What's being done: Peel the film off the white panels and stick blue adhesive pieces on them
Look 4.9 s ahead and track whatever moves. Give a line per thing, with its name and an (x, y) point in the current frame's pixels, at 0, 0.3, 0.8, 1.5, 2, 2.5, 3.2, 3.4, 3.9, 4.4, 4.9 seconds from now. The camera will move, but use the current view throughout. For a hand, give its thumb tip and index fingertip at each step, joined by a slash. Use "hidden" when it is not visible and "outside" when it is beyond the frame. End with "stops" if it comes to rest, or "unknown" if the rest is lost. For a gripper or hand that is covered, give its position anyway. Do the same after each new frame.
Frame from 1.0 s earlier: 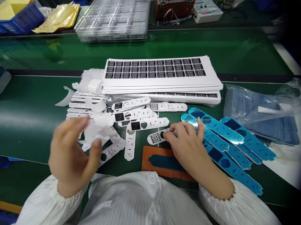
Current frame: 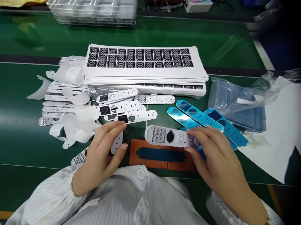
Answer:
white panel with round hole: (172, 137) (161, 155) (160, 156) (159, 154) (164, 155) (165, 155) (165, 155) (163, 156) (191, 136) (192, 151) (187, 145)
blue adhesive piece: (161, 155) hidden hidden hidden hidden hidden hidden hidden (197, 135) (206, 157) hidden
blue-faced panel: (209, 156) (209, 156) (209, 156) (209, 156) (209, 156) (209, 156) (209, 156) (209, 156) (209, 156) (216, 151) (222, 148)
left hand: (122, 142)/(128, 125) (130, 156)/(135, 150) (144, 164)/(140, 144) (142, 156)/(142, 146) (140, 156)/(144, 148) (144, 156)/(143, 148) (148, 154)/(146, 148) (147, 157)/(147, 148) (146, 155)/(147, 138) (169, 144)/(176, 144) (174, 137)/(177, 139)
right hand: (186, 145)/(185, 133) (177, 158)/(174, 151) (175, 159)/(173, 151) (175, 157)/(174, 151) (175, 159)/(186, 146) (174, 158)/(180, 149) (180, 158)/(173, 150) (182, 158)/(172, 151) (215, 138)/(202, 134) (216, 164)/(207, 149) (231, 148)/(223, 141)

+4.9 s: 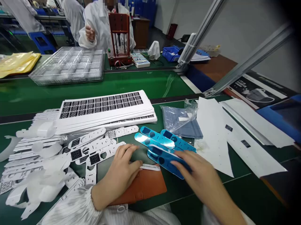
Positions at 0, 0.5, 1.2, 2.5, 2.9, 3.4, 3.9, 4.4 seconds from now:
white panel with round hole: (148, 167) (142, 160) (144, 163) (146, 167) (146, 171) (146, 170) (146, 171) (144, 168)
blue-faced panel: (158, 137) (158, 137) (144, 140) hidden hidden hidden hidden hidden
blue-faced panel: (179, 141) (179, 141) (179, 141) (179, 141) (179, 141) (170, 146) (163, 150) (164, 144)
blue-faced panel: hidden hidden hidden hidden (173, 165) (145, 143) hidden hidden
left hand: (137, 163)/(142, 164) (132, 157)/(138, 153) (134, 160)/(136, 155) (138, 167)/(137, 156) (140, 172)/(141, 153) (136, 169)/(140, 149) (139, 174)/(139, 148) (138, 168)/(138, 146)
right hand: (172, 161)/(169, 156) (151, 144)/(150, 139) (148, 141)/(147, 145) (154, 147)/(148, 146) (166, 147)/(170, 140) (153, 145)/(148, 146) (168, 168)/(165, 146) (171, 148)/(169, 147)

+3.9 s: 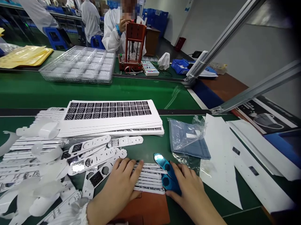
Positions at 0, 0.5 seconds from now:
blue-faced panel: (167, 167) (170, 161)
left hand: (140, 191)/(143, 162) (140, 185)/(142, 159)
right hand: (171, 188)/(169, 162) (177, 166)/(173, 164)

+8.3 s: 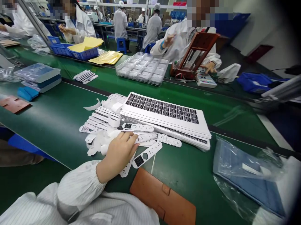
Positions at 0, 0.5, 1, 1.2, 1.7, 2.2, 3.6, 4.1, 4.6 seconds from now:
orange jig: (163, 198) (172, 205) (165, 204) (162, 204) stops
blue adhesive piece: hidden hidden hidden hidden hidden hidden (279, 196) (253, 201) (215, 207)
left hand: (137, 144)/(138, 141) (163, 190)/(166, 184) (164, 200)/(163, 195) (168, 206)/(166, 194) (164, 196)/(165, 195) (170, 206)/(167, 195) (164, 210)/(166, 194) (160, 202)/(167, 194) (170, 216)/(177, 177)

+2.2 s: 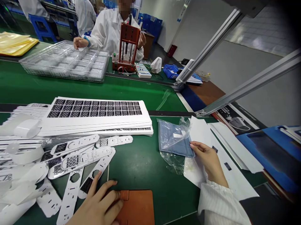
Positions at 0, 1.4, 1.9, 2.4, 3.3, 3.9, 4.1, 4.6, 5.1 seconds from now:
orange jig: (128, 207) (128, 207) (128, 207) (128, 207) (128, 207) (124, 203) (124, 203) (122, 209) (122, 209)
blue adhesive piece: hidden (191, 143) (180, 158) (157, 188) (123, 206) (114, 212) (115, 211) (121, 210) (122, 209)
left hand: (126, 214)/(124, 202) (123, 221)/(123, 200) (118, 215)/(124, 201) outside/(122, 185) outside/(90, 192) (95, 218)/(99, 210) (94, 218)/(97, 213) (97, 216)/(98, 218) outside/(99, 213)

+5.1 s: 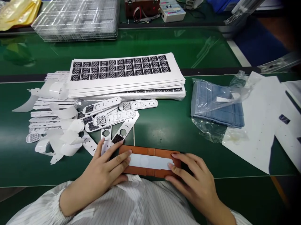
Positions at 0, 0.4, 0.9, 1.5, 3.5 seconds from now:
orange jig: (150, 162) (151, 154) stops
blue adhesive piece: (150, 162) (150, 153) (147, 150) (148, 151) (145, 153)
left hand: (130, 173)/(130, 161) (130, 166)/(128, 156) (124, 163)/(121, 161) (122, 163)/(121, 160) (74, 158)/(92, 150)
right hand: (169, 171)/(170, 166) (166, 159)/(169, 157) (130, 155)/(126, 152) (131, 153)/(127, 153) (136, 184)/(123, 175)

